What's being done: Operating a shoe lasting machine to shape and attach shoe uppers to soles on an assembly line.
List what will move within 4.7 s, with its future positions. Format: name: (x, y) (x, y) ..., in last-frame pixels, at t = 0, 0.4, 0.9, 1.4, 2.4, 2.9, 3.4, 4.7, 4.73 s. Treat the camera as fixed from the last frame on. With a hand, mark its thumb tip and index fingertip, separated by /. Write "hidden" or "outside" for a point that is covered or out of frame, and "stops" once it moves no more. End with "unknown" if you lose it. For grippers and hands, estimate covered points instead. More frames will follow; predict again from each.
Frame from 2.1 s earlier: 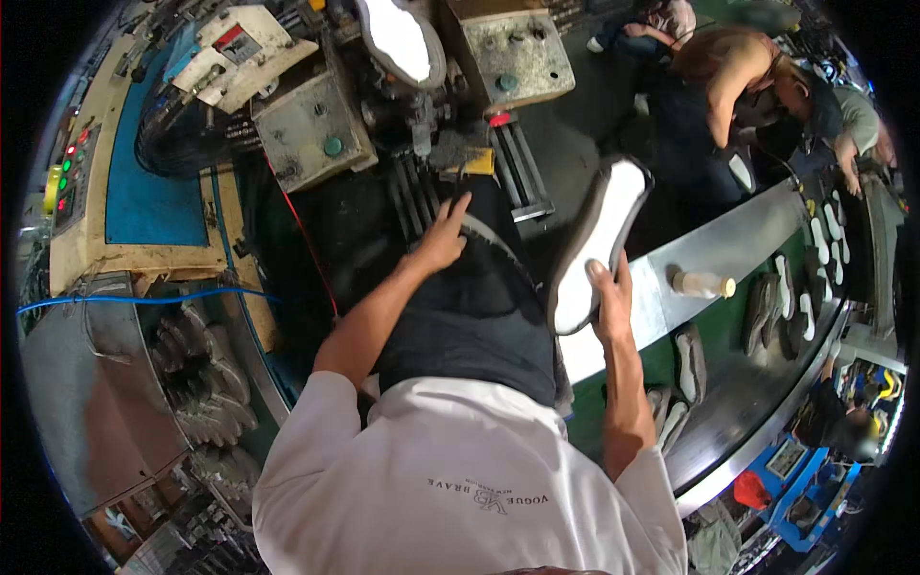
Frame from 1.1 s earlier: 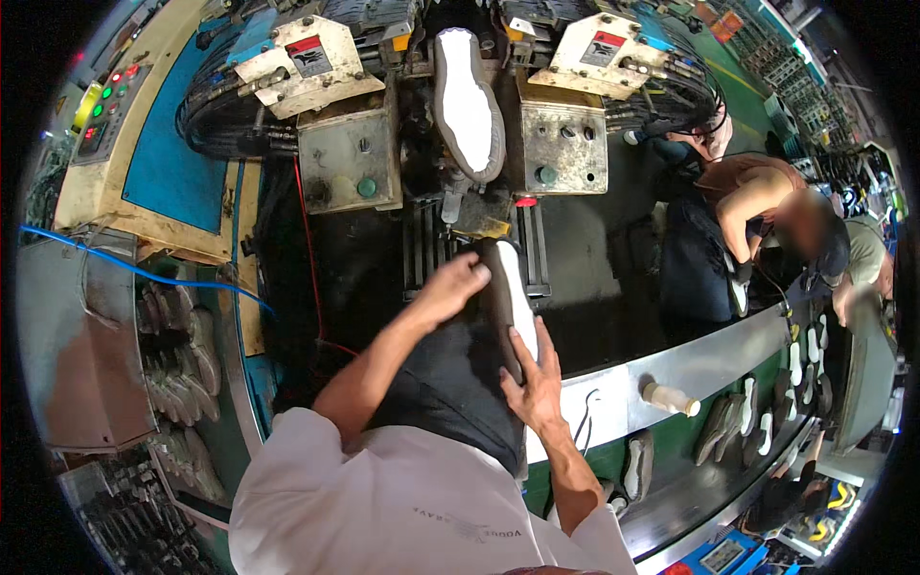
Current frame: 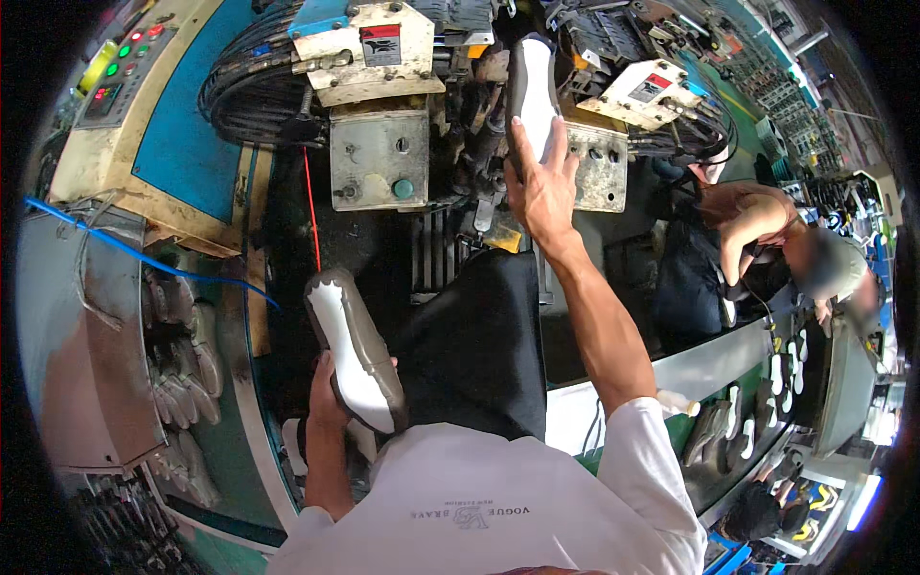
grey-brown shoe with white insole: (355, 352) (372, 356) (407, 325) (425, 294) (226, 467) hidden hidden hidden hidden
grey-brown shoe with white insole: (535, 103) (526, 106) (516, 51) (523, 28) hidden hidden hidden hidden hidden
left hand: (324, 350)/(364, 334) (343, 351)/(379, 340) (390, 307)/(405, 312) (410, 273)/(426, 278) (251, 464)/(223, 453) (245, 455)/(234, 451) (395, 322)/(394, 324) (595, 409)/(617, 395) (596, 403)/(618, 394)
right hand: (513, 166)/(516, 120) (512, 163)/(511, 121) (511, 70)/(503, 40) (513, 53)/(508, 22) (480, 295)/(477, 282) (505, 323)/(500, 311) (589, 435)/(596, 421) (550, 459)/(594, 432) (549, 452)/(595, 421)

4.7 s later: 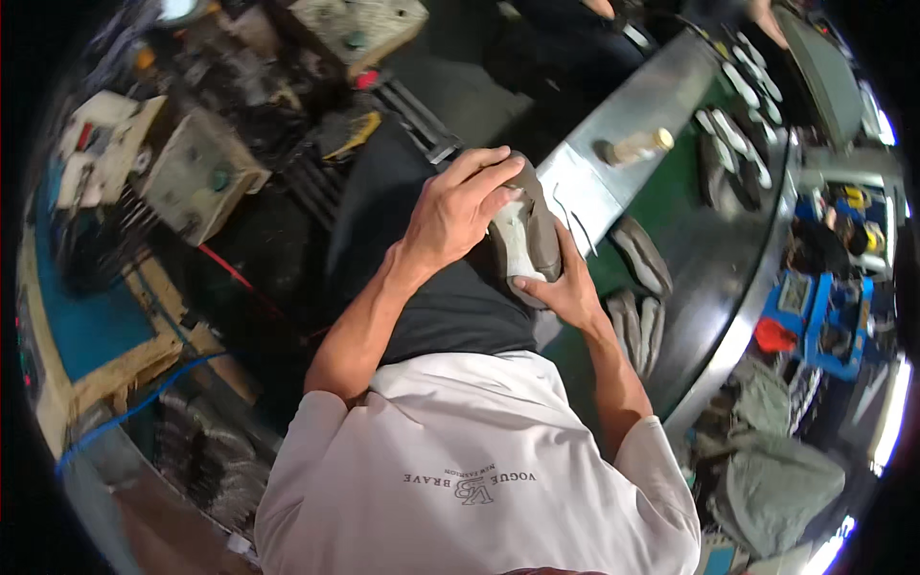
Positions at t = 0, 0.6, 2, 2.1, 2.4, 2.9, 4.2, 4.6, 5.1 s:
grey-brown shoe with white insole: hidden hidden (232, 45) (232, 45) (233, 45) (195, 249) (295, 211) (287, 246) (314, 378)
grey-brown shoe with white insole: (523, 233) (383, 237) (403, 160) (408, 151) (330, 33) (189, 34) (152, 19) (175, 14) hidden
left hand: (502, 192)/(518, 162) (387, 254)/(365, 210) (301, 134)/(294, 127) (267, 129)/(259, 123) (212, 37)/(214, 52) (157, 304)/(204, 224) (266, 210)/(282, 198) (254, 251)/(266, 227) (310, 406)/(315, 381)
right hand: (520, 283)/(550, 214) (425, 256)/(421, 189) (453, 231)/(423, 194) (455, 221)/(427, 182) (385, 104)/(348, 59) (225, 75)/(198, 52) (163, 25)/(157, 17) (222, 138)/(226, 131) (276, 289)/(281, 287)

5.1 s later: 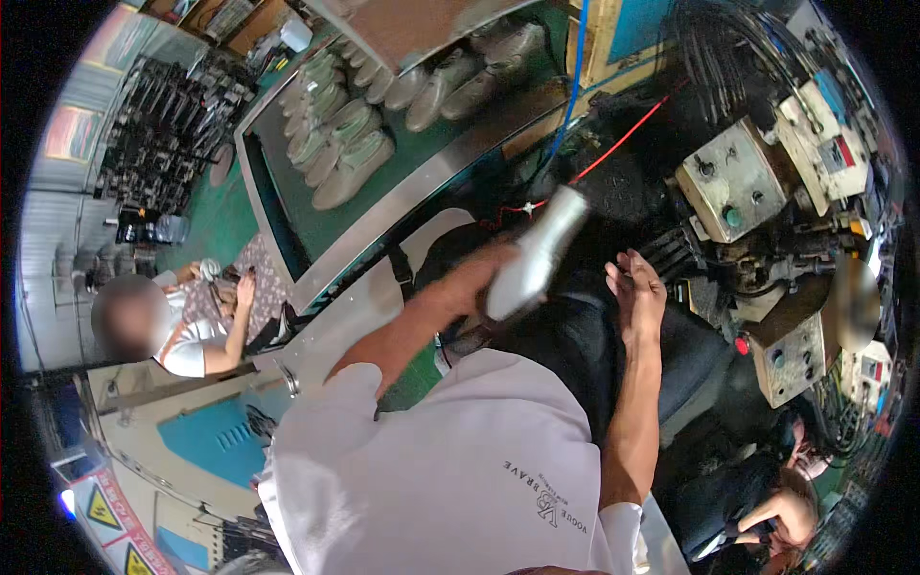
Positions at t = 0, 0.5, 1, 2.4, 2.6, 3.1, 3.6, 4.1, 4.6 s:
grey-brown shoe with white insole: (535, 256) (301, 226) (306, 246) (388, 155) (386, 154) (390, 150) hidden hidden hidden
left hand: (514, 248)/(529, 253) (335, 251)/(302, 227) (337, 282)/(317, 251) (377, 200)/(394, 173) (373, 198)/(393, 173) (378, 196)/(393, 175) (670, 377)/(689, 376) (629, 447)/(635, 452) (630, 438)/(635, 444)
right hand: (641, 260)/(631, 253) (666, 294)/(661, 286) (646, 310)/(642, 304) (647, 345)/(645, 339) (645, 340)/(644, 336) (645, 341)/(642, 338) (679, 423)/(683, 413) (431, 541)/(428, 542) (432, 472)/(442, 500)

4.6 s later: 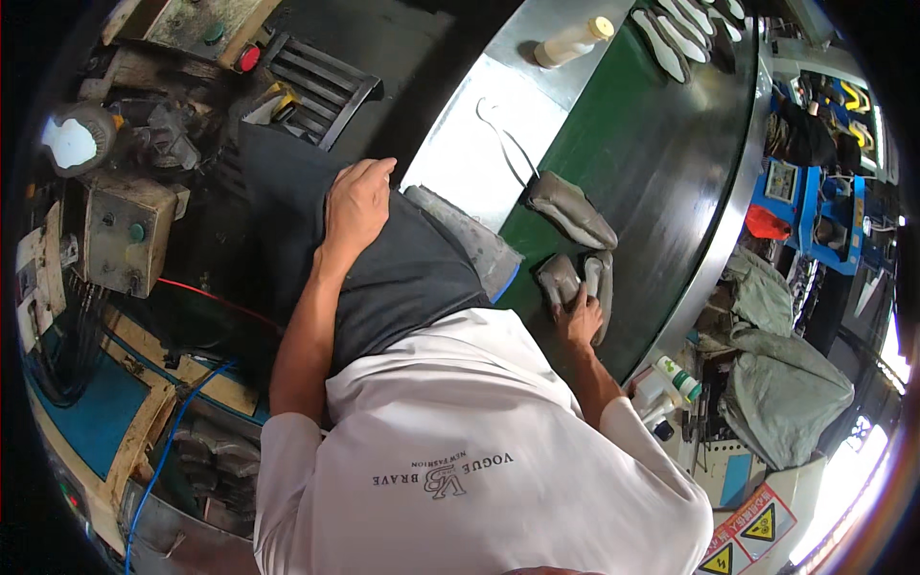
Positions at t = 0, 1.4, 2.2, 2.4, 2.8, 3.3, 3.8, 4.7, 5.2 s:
grey-brown shoe with white insole: (76, 139) (76, 139) (76, 139) (76, 139) (68, 132) (111, 337) (203, 370) (180, 267) (245, 369)
grey-brown shoe with white insole: (562, 287) (305, 230) (285, 200) (299, 197) (211, 81) hidden hidden hidden hidden
left hand: (383, 176)/(391, 160) (290, 315)/(230, 208) (239, 202)/(225, 163) (260, 177)/(261, 167) (67, 135)/(77, 134) (138, 359)/(141, 291) (205, 385)/(220, 334) (186, 274)/(201, 251) (241, 363)/(243, 345)
right hand: (554, 308)/(586, 284) (368, 246)/(353, 166) (334, 223)/(302, 143) (365, 236)/(301, 208) (270, 144)/(215, 110) unknown

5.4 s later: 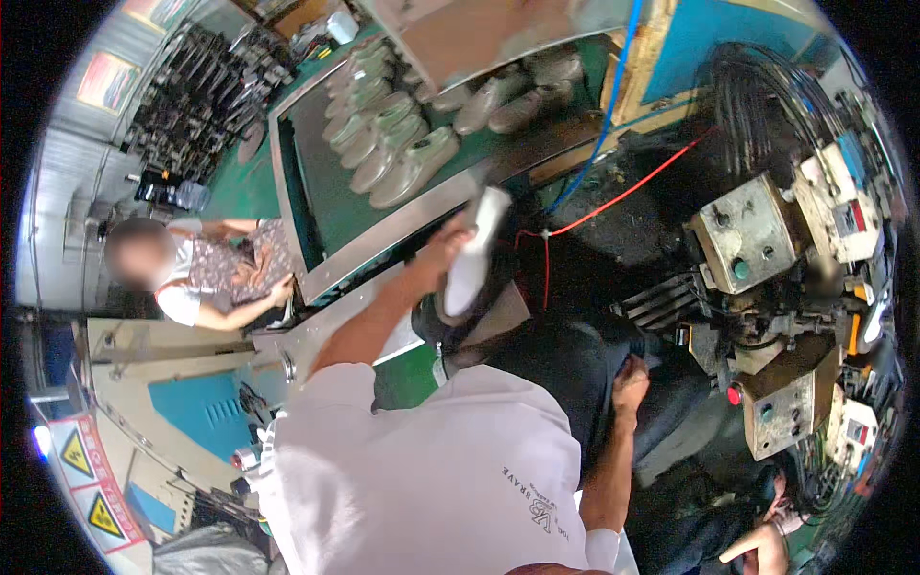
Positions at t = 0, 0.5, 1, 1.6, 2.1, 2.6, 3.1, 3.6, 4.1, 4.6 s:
grey-brown shoe with white insole: (473, 254) (312, 204) hidden hidden hidden hidden hidden hidden hidden hidden
grey-brown shoe with white insole: hidden hidden (431, 527) (388, 452) (439, 466) (488, 553) (611, 545) (661, 438) (694, 447) (703, 480)
left hand: (484, 237)/(483, 230) (330, 221)/(331, 195) (604, 272)/(611, 266) (642, 460)/(642, 469) (643, 447)/(641, 459) (638, 462)/(640, 473) (646, 544)/(658, 555) (666, 469)/(703, 465) (715, 443)/(731, 433) (786, 344)/(787, 325)
right hand: (639, 371)/(642, 365) (644, 382)/(652, 371) (577, 536)/(596, 541) (387, 449)/(380, 469) (446, 449)/(435, 470) (485, 541)/(469, 546) (576, 517)/(592, 537) (621, 441)/(668, 469) (640, 454)/(683, 462) (644, 481)/(677, 478)

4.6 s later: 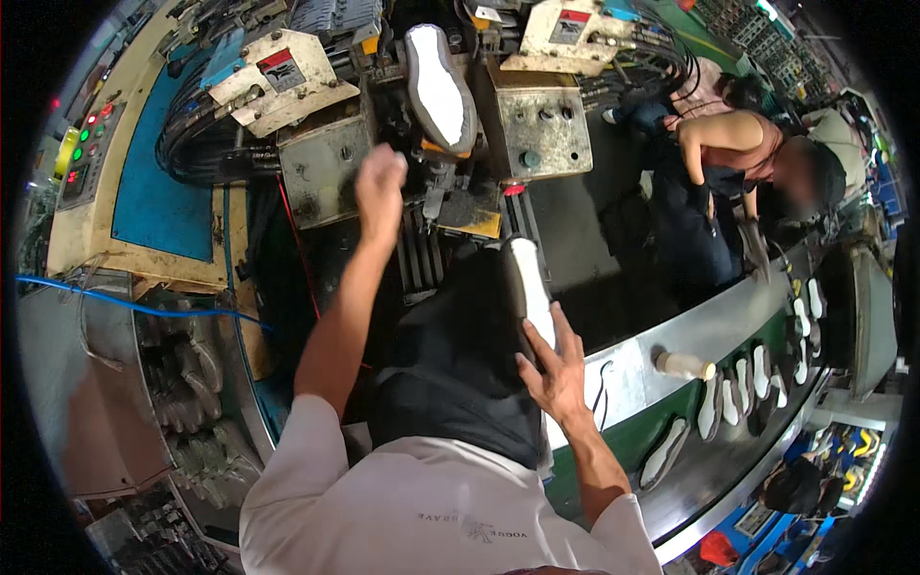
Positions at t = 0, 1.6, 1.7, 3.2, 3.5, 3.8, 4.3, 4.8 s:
grey-brown shoe with white insole: (438, 89) (365, 319) (368, 316) (262, 518) (261, 536) (255, 439) hidden hidden
grey-brown shoe with white insole: (528, 298) (402, 29) (401, 24) hidden hidden hidden (432, 24) (432, 24)
grey-brown shoe with white insole: (664, 453) (664, 453) (664, 453) (664, 453) (664, 453) (664, 453) (664, 453) (641, 455)
left hand: (405, 164)/(396, 153) (330, 307)/(372, 306) (333, 301)/(375, 301) (279, 514)/(255, 519) (306, 531)/(285, 524) (265, 453)/(259, 449) (527, 376)/(542, 366) (549, 372)/(560, 366)
right hand: (520, 359)/(524, 322) (419, 69)/(407, 41) (419, 63)/(407, 36) (464, 283)/(458, 275) (479, 283)/(466, 271) (503, 314)/(494, 294) (628, 449)/(654, 441) (626, 455)/(641, 460)

